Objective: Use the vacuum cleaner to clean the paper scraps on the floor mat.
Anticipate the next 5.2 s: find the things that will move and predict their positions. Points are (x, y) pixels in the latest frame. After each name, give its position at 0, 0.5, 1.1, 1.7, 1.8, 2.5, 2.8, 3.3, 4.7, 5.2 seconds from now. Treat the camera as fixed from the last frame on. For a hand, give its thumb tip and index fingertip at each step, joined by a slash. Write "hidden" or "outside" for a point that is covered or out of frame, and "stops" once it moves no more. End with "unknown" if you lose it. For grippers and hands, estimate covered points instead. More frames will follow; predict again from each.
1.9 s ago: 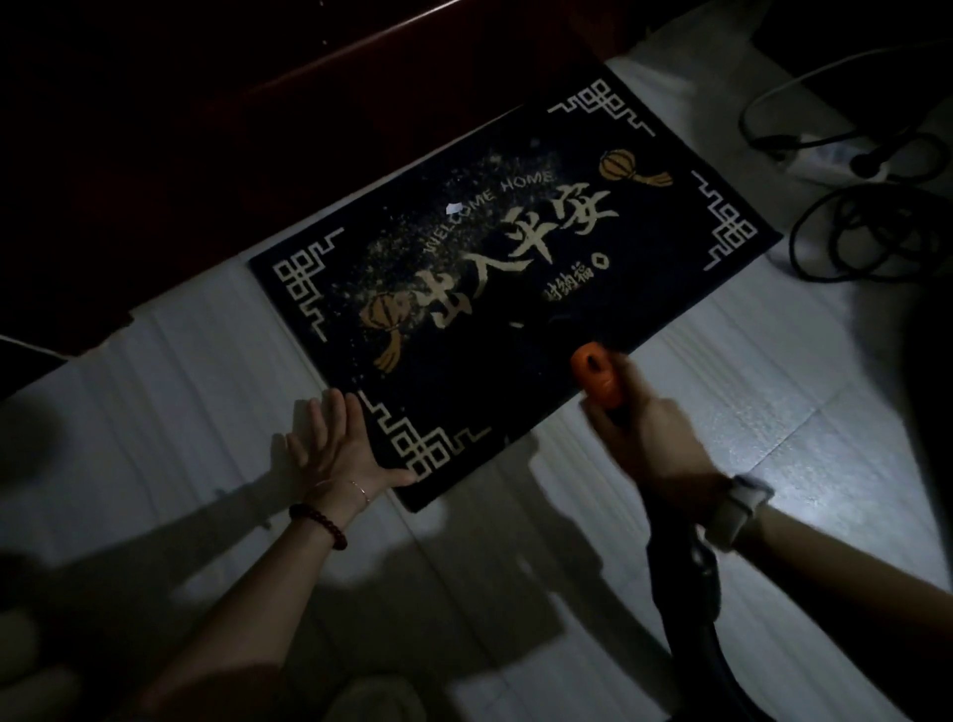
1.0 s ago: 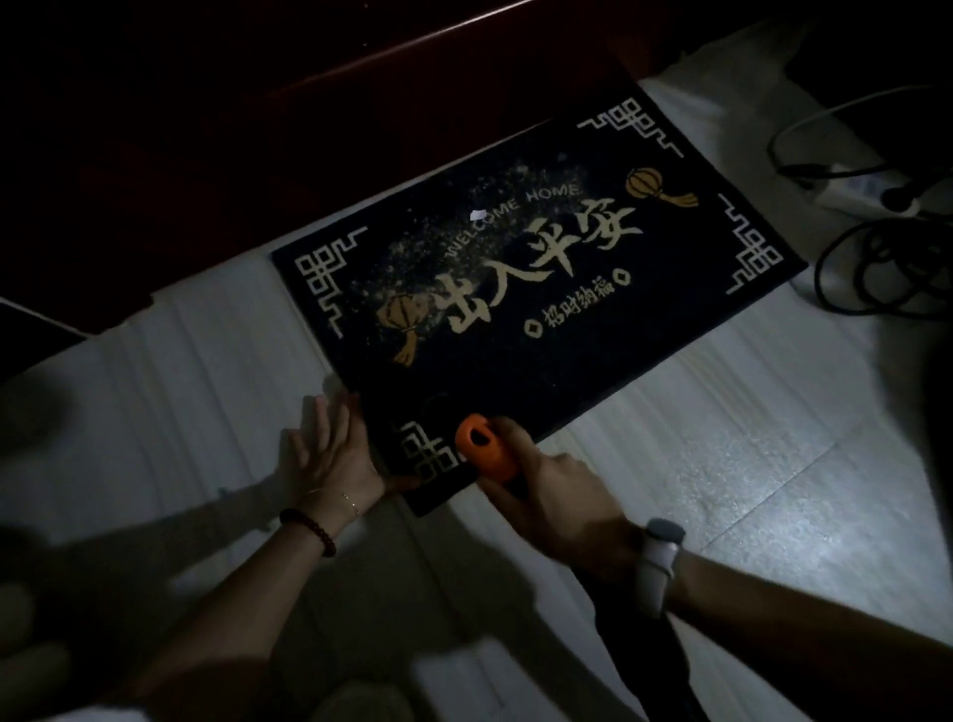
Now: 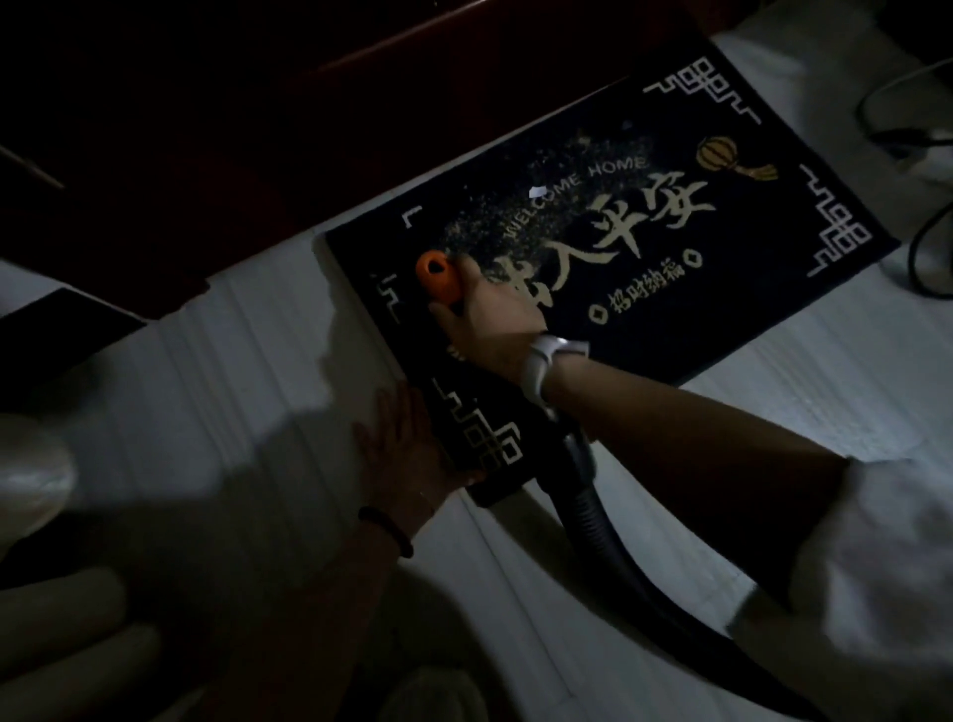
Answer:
black vacuum hose with orange handle: (563, 459) (709, 604) (648, 540) (758, 575) (729, 566) (694, 590) (739, 504) (761, 511) (735, 422) (748, 402)
black round brush nozzle: (390, 247) (502, 372) (445, 338) (594, 302) (589, 291) (499, 324) (648, 242) (630, 249) (713, 175) (775, 162)
left hand: (487, 467)/(418, 382) (486, 468)/(416, 374) (485, 461)/(404, 380) (483, 469)/(420, 376) (485, 470)/(422, 373) (485, 468)/(433, 366) (497, 453)/(434, 364) (513, 429)/(472, 337) (506, 385)/(473, 350) (508, 387)/(473, 352)
right hand: (433, 300)/(453, 255) (543, 446)/(551, 375) (490, 390)/(495, 331) (644, 382)/(669, 331) (630, 376)/(656, 323) (551, 413)/(567, 345) (679, 322)/(710, 282) (683, 329)/(712, 294) (740, 270)/(752, 271) (785, 246)/(791, 259)

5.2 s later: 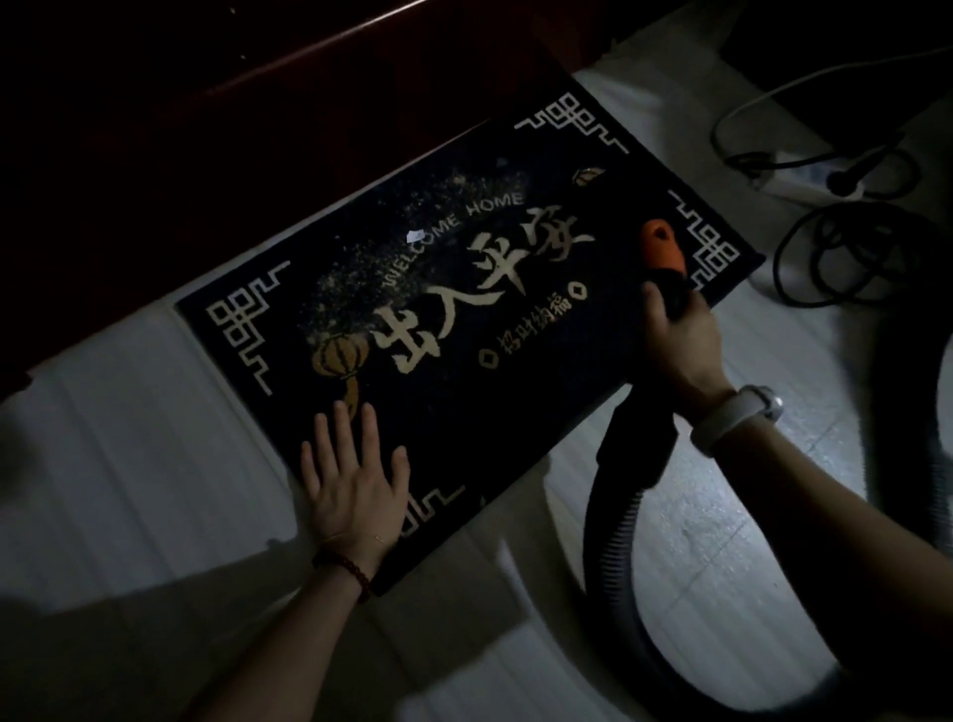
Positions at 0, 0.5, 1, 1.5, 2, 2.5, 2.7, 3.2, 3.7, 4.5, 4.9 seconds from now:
black vacuum hose with orange handle: (637, 439) (642, 372) (621, 372) (608, 336) (608, 345) (587, 346) (640, 442) (592, 429) (569, 407) (610, 436) (553, 441)
black round brush nozzle: (625, 198) (601, 132) (569, 149) (574, 128) (551, 134) (520, 120) (506, 192) (479, 194) (469, 168) (487, 185) (407, 211)
right hand: (646, 280)/(659, 289) (631, 203)/(636, 214) (611, 202)/(628, 212) (603, 164)/(618, 182) (588, 173)/(598, 192) (557, 165)/(569, 185) (563, 272)/(575, 284) (521, 259)/(537, 268) (508, 233)/(525, 246) (551, 253)/(556, 263) (463, 282)/(475, 284)

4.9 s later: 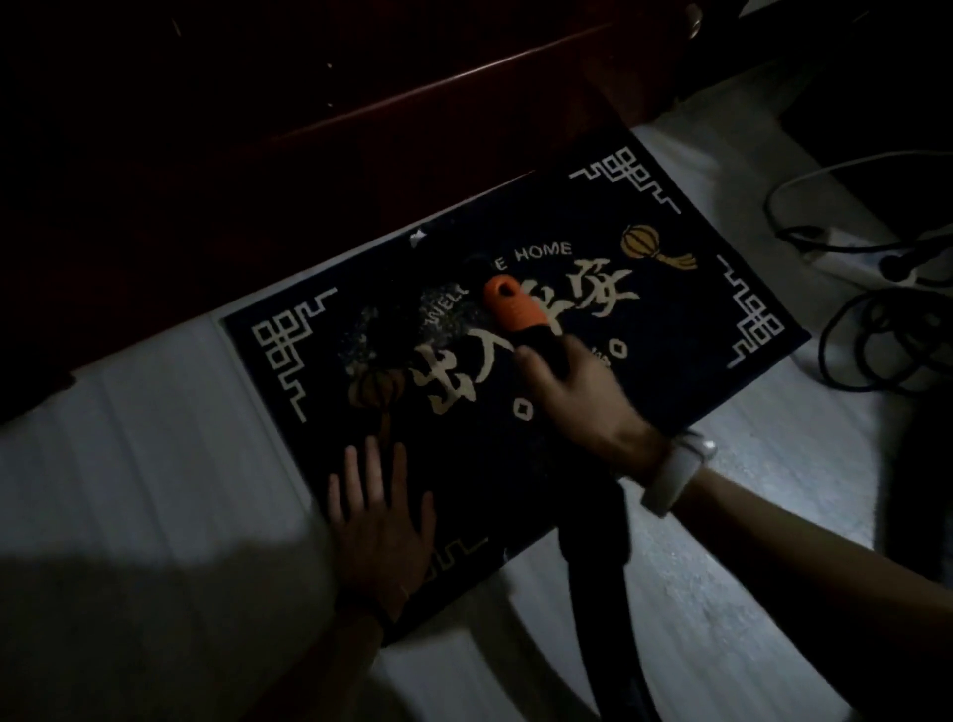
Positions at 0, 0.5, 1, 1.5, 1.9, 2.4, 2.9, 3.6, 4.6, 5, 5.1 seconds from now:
black vacuum hose with orange handle: (593, 518) (599, 500) (630, 461) (659, 560) outside outside outside (636, 650) (609, 640) (574, 612) (620, 575)
black round brush nozzle: (471, 268) (476, 265) (555, 222) (529, 285) (492, 391) (475, 414) (492, 414) (506, 351) (410, 369) (407, 338) (439, 315)
white paper scrap: (417, 235) hidden hidden hidden hidden (370, 375) hidden hidden hidden hidden hidden
left hand: (421, 487)/(389, 451) (422, 486)/(391, 450) (424, 485)/(392, 453) (425, 482)/(393, 453) (391, 414)/(366, 392) (374, 380)/(370, 375) (381, 403)/(376, 387) (411, 509)/(364, 445) (415, 514)/(368, 444) stops
right hand: (518, 345)/(526, 345) (526, 337)/(529, 340) (600, 291)/(597, 301) (616, 377)/(608, 395) (632, 532)/(602, 522) (614, 550)/(592, 541) (641, 548)/(603, 540) (555, 465)/(578, 451) (486, 472)/(500, 453) (478, 443)/(490, 431) (520, 404)/(529, 397)

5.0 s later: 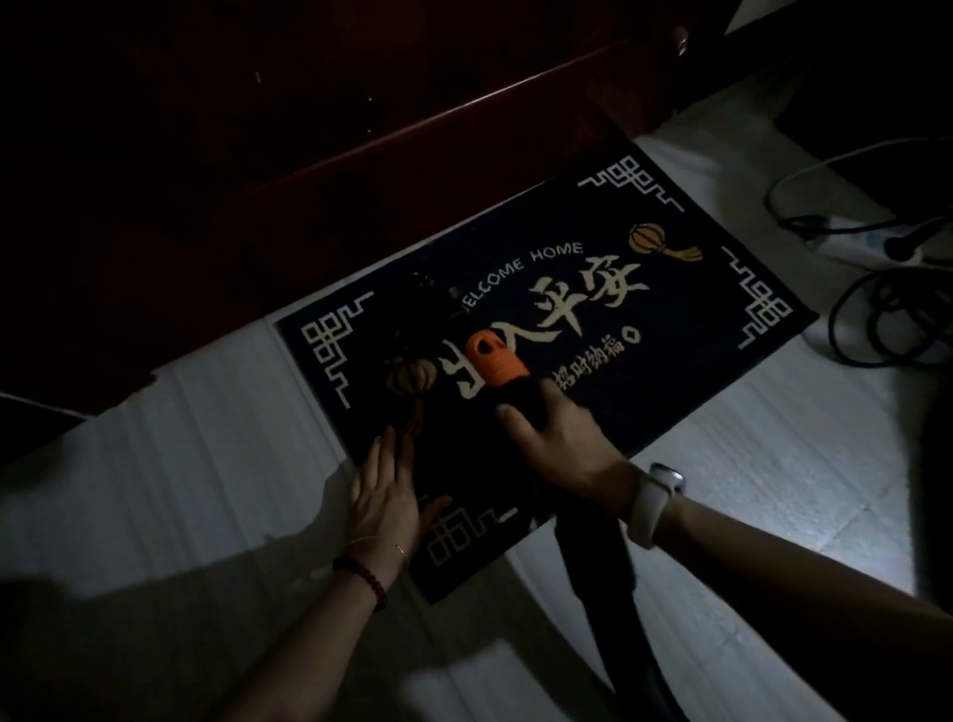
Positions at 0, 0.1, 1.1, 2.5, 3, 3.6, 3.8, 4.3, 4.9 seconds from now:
black vacuum hose with orange handle: (596, 554) (637, 521) (541, 514) (608, 550) (614, 560) (598, 565) (668, 471) (641, 453) (514, 539)
black round brush nozzle: (438, 319) (464, 299) (397, 307) (486, 303) (494, 301) (450, 326) (547, 261) (559, 246) (313, 346)
left hand: (450, 485)/(404, 425) (455, 485)/(405, 426) (449, 495)/(409, 449) (428, 489)/(402, 425) (430, 486)/(401, 424) (429, 489)/(402, 419) (432, 485)/(405, 422) (457, 482)/(407, 424) (420, 506)/(404, 435)
right hand: (503, 407)/(513, 400) (538, 372)/(547, 369) (446, 370)/(458, 371) (536, 391)/(548, 385) (552, 396)/(564, 392) (504, 418)/(518, 401) (611, 322)/(619, 323) (607, 297)/(613, 306) (389, 414)/(404, 404)

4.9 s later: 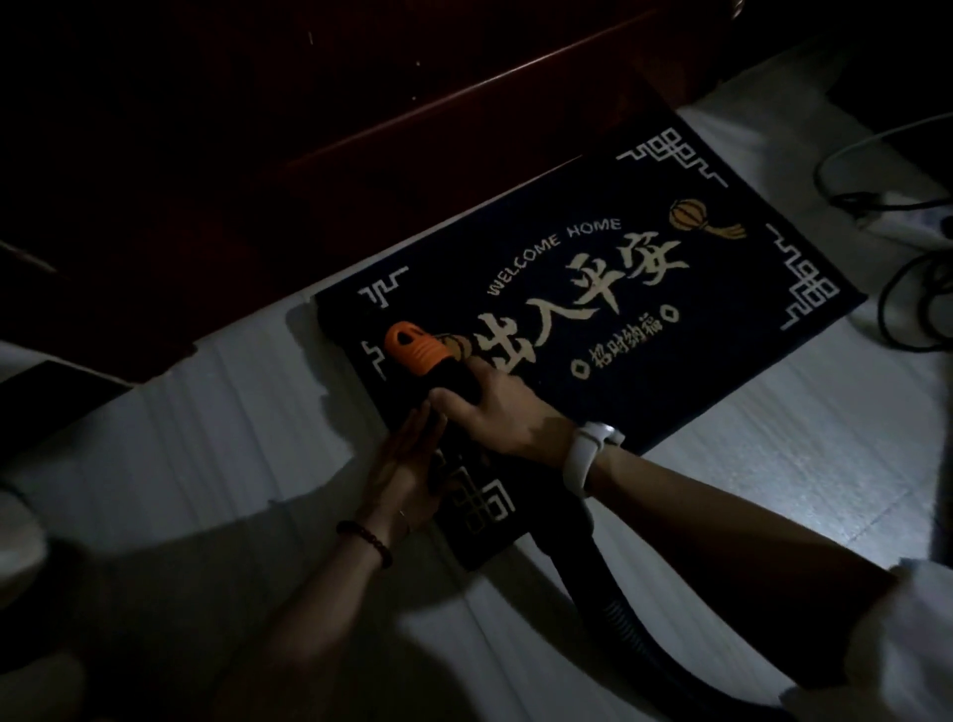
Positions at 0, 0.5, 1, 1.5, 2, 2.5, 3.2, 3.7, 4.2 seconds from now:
black vacuum hose with orange handle: (557, 514) (685, 688) outside outside outside outside outside (880, 656) (860, 530)
black round brush nozzle: (359, 319) (470, 437) (482, 452) (572, 463) (620, 504) (707, 464) (762, 430) (862, 352) (909, 286)
left hand: (455, 481)/(439, 411) (439, 482)/(393, 429) (486, 550)/(428, 462) (477, 547)/(425, 466) (458, 541)/(423, 465) (536, 523)/(515, 460) (621, 455)/(611, 397) (615, 458)/(614, 381) (623, 465)/(647, 372)
right hand: (434, 388)/(446, 379) (552, 534)/(558, 511) (517, 519)/(521, 446) (625, 535)/(634, 460) (707, 597)/(705, 515) (791, 569)/(795, 501) (823, 525)/(826, 465) (873, 438)/(902, 399) (905, 344)/(934, 319)

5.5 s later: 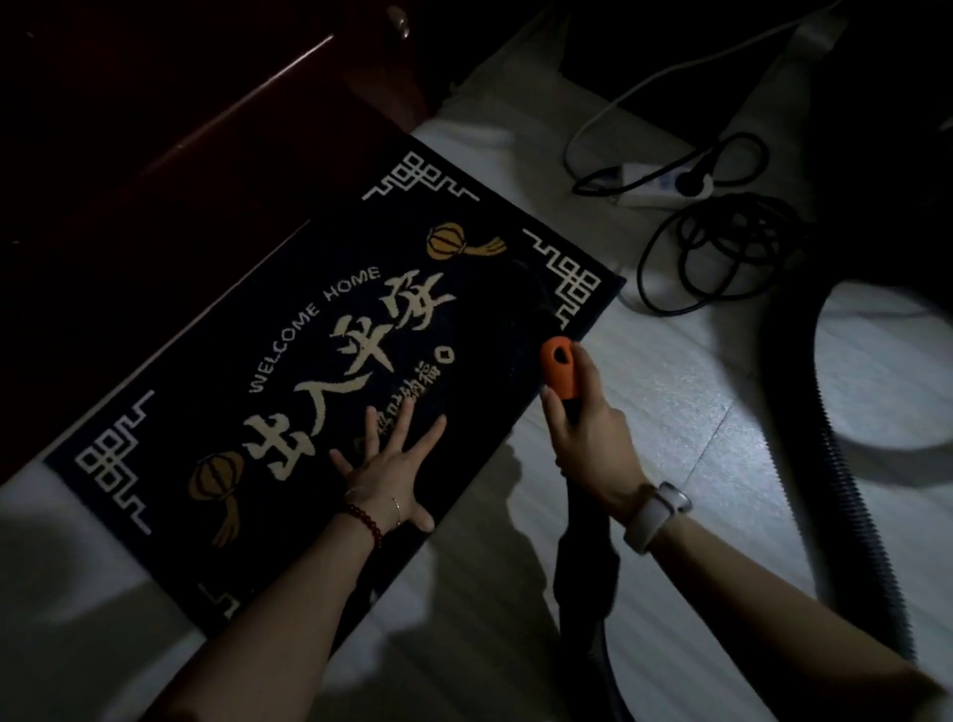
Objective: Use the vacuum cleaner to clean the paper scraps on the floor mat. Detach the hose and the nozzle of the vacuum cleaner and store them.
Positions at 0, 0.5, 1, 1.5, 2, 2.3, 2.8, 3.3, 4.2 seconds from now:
black vacuum hose with orange handle: (587, 573) (598, 652) outside hidden hidden hidden hidden hidden hidden
black round brush nozzle: (530, 305) (476, 379) (522, 312) hidden hidden hidden hidden hidden hidden
left hand: (430, 523)/(442, 414) (425, 518)/(434, 420) (173, 500)/(120, 382) unknown
right hand: (541, 383)/(570, 334) (501, 462)/(520, 393) (607, 546)/(621, 494) unknown

